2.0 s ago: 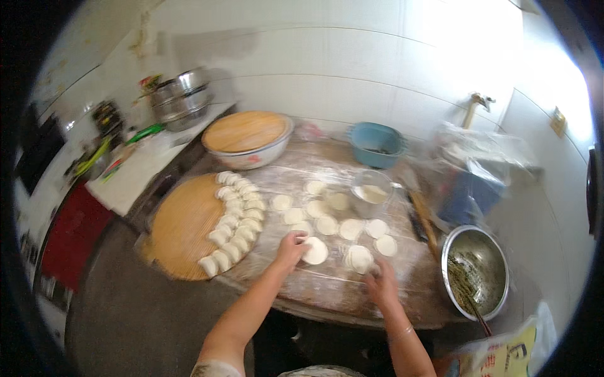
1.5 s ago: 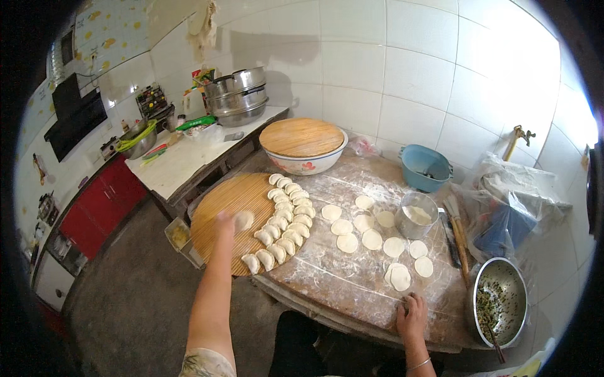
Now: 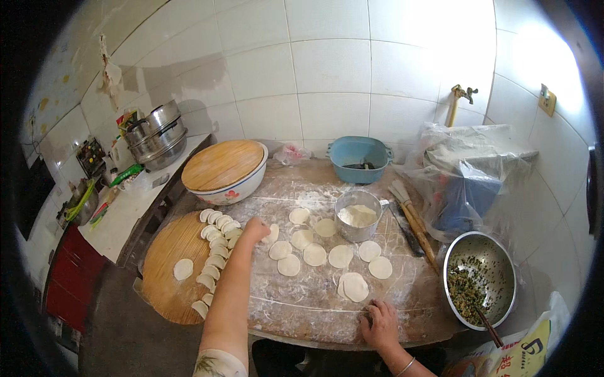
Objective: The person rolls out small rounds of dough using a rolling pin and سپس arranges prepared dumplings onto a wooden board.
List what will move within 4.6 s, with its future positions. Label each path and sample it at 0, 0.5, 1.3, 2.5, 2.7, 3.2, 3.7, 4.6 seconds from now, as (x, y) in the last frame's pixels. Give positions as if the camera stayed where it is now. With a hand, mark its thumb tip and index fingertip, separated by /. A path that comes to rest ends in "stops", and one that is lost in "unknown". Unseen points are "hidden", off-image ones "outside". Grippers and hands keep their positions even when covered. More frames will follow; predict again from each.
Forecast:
round dough wrapper: (270, 233) (280, 248) (191, 237) (192, 248) stops
round dough wrapper: (280, 251) (277, 253) (189, 242) (182, 249) stops
round dough wrapper: (289, 266) (289, 266) (289, 266) (295, 268) (342, 278) (350, 285) (354, 290) (180, 260)
small stack of dough wrappers: (354, 287) (354, 287) (354, 287) (354, 287) (354, 287) (348, 287) (354, 291) (179, 262)
left hand: (267, 232)/(265, 227) (275, 249)/(267, 244) (185, 237)/(180, 233) (297, 263)/(293, 260) (338, 272)/(336, 269) (342, 282)/(333, 278) (348, 284)/(343, 279) (176, 261)/(172, 257)

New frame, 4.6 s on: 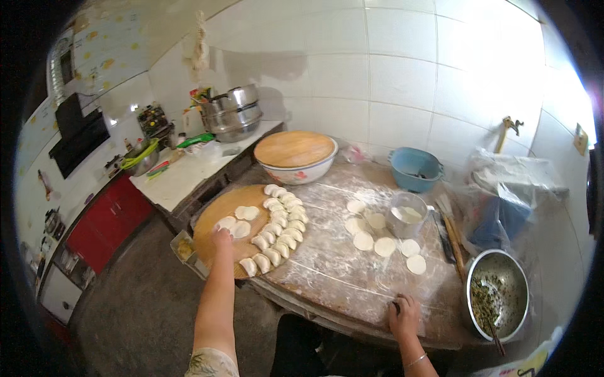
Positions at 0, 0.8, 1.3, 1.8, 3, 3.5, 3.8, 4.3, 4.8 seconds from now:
round dough wrapper: (363, 241) (355, 242) (343, 227) (353, 215) (337, 201) (243, 203) stops
round dough wrapper: (355, 225) (355, 225) (355, 225) (354, 215) (337, 202) (243, 203) stops
round dough wrapper: (356, 205) (356, 205) (356, 205) (356, 205) (337, 201) (243, 203) stops
round dough wrapper: (376, 221) (376, 221) (376, 221) (376, 221) (376, 221) (376, 221) (376, 221) (368, 220) (378, 234)
left hand: (221, 227)/(218, 223) (345, 240)/(341, 236) (334, 227)/(328, 222) (343, 213)/(343, 209) (332, 200)/(330, 200) (236, 203)/(234, 202) (339, 210)/(339, 208) (359, 220)/(352, 215) (368, 235)/(364, 234)

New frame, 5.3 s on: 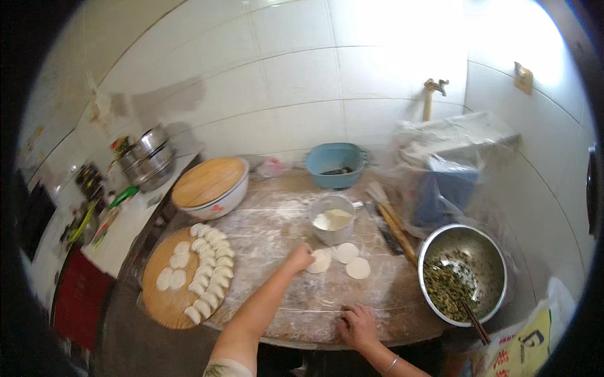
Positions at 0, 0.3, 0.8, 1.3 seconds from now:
round dough wrapper: (317, 260) (265, 263) (193, 264) (195, 269)
round dough wrapper: (319, 262) (268, 266) (194, 265) (195, 270)
left hand: (315, 260)/(313, 255) (273, 257)/(272, 247) (194, 254)/(190, 251) (334, 253)/(328, 253)

